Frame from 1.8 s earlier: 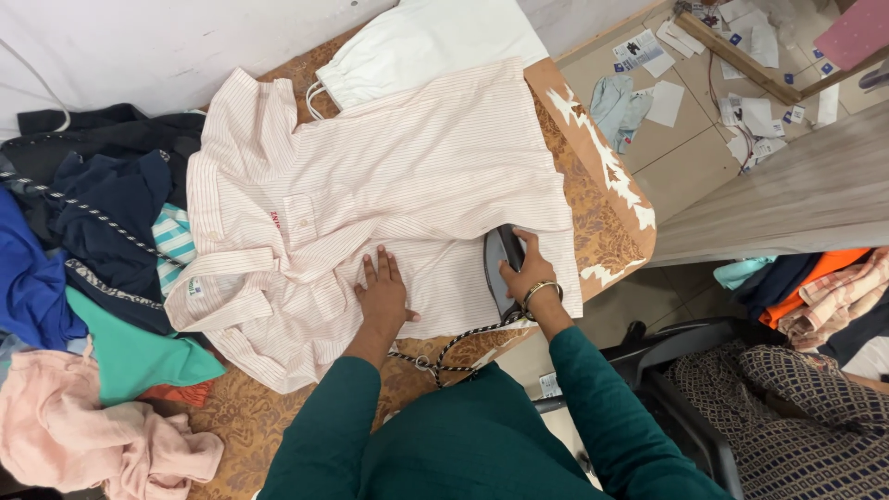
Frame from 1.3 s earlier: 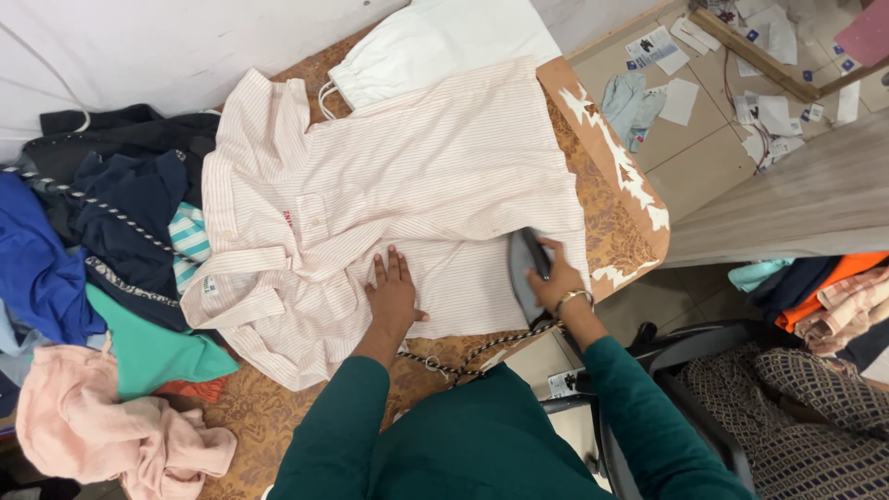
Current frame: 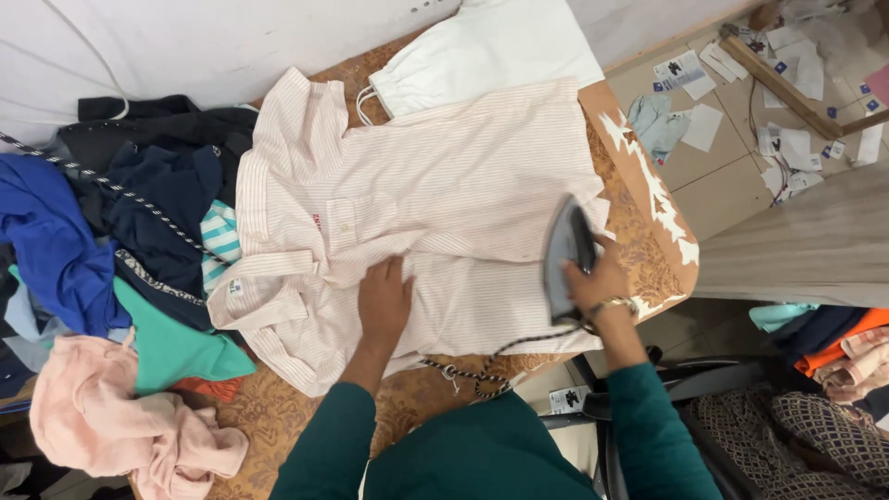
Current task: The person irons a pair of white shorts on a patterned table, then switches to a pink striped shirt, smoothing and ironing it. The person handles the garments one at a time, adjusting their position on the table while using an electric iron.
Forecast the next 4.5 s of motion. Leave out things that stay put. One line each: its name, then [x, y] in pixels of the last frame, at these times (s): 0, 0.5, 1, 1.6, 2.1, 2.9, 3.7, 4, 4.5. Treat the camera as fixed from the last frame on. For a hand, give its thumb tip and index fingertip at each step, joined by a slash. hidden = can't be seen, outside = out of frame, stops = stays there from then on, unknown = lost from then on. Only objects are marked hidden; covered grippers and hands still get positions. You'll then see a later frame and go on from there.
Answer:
grey and black electric iron: [569, 258] [402, 230] [564, 242] [428, 326] [253, 387] [246, 446] [249, 468] stops
pink striped shirt: [414, 229] [399, 226] [404, 230] [404, 230] [404, 230] [404, 230] [403, 262] [409, 247] [410, 237]
left hand: [414, 278]/[400, 252] [375, 292]/[369, 266] [381, 305]/[373, 274] [440, 416]/[403, 370] outside outside [373, 422]/[342, 387] [346, 412]/[326, 368] [328, 407]/[337, 389]
right hand: [565, 266]/[597, 239] [399, 236]/[418, 206] [563, 235]/[584, 228] [438, 356]/[437, 322] [281, 423]/[282, 386] [260, 488]/[266, 461] [527, 368]/[516, 305] [588, 357]/[565, 320] [613, 333]/[609, 322]

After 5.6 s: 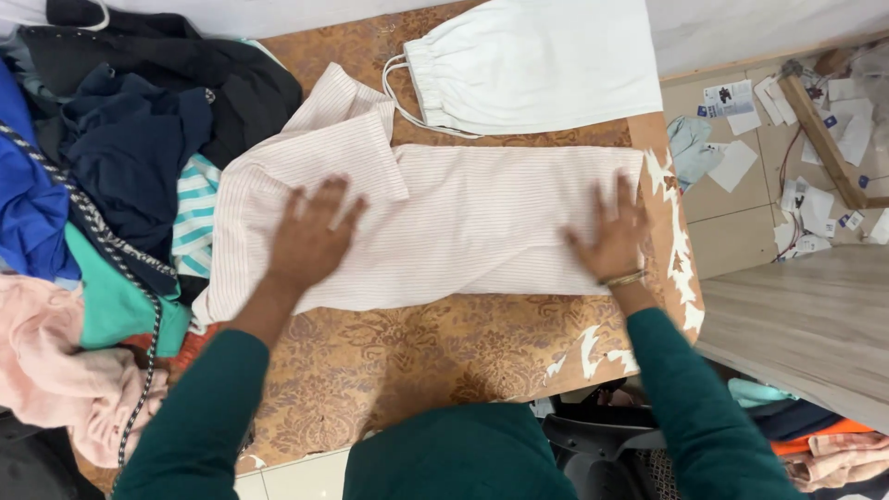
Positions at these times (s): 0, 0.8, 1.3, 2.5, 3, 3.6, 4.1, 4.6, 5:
grey and black electric iron: [192, 444] [192, 444] [192, 444] [192, 444] [193, 433] [289, 326] [279, 304] [267, 312] [285, 329]
pink striped shirt: [424, 222] [441, 234] [461, 287] [420, 289] [420, 289] [441, 282] [445, 274] [443, 275] [447, 285]
left hand: [348, 230]/[360, 199] [361, 189]/[330, 155] [361, 177]/[345, 176] outside outside/[156, 490] [257, 364]/[243, 342] [253, 366]/[240, 358] [247, 366]/[236, 354] [242, 373]/[230, 342]
right hand: [565, 229]/[597, 186] [555, 262]/[572, 227] [581, 310]/[593, 273] [302, 456]/[294, 429] [187, 491]/[208, 460] [273, 333]/[290, 323] [260, 304]/[286, 293] [247, 310]/[275, 308] [267, 334]/[294, 325]

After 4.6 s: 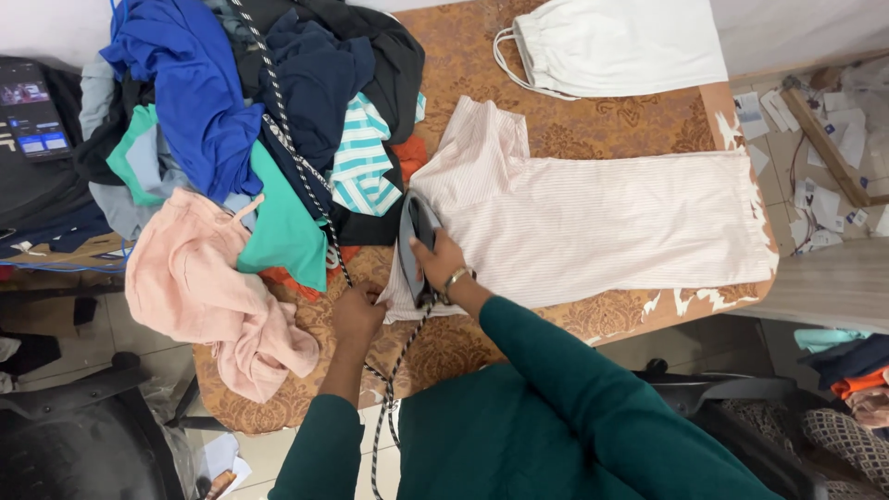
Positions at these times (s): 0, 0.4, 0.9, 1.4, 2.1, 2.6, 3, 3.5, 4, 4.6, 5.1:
grey and black electric iron: [420, 247] [436, 263] [449, 248] [485, 263] [487, 237] [477, 275] [495, 240] [514, 279] [548, 277] [633, 255] [546, 216]
left hand: [391, 301]/[378, 291] [386, 307]/[378, 277] [399, 283]/[412, 250] [440, 260]/[461, 204] [426, 264]/[443, 181] [438, 302]/[433, 233] [425, 329]/[422, 252] [423, 330]/[419, 253] [508, 309]/[501, 233] [521, 296]/[505, 227] [506, 253]/[521, 177]
right hand: [410, 240]/[425, 244] [428, 262]/[442, 261] [440, 246]/[456, 249] [480, 281]/[490, 272] [477, 236]/[492, 240] [459, 283]/[474, 287] [484, 240]/[496, 247] [507, 284]/[518, 285] [543, 281]/[551, 285] [629, 255]/[635, 256] [543, 219]/[551, 223]

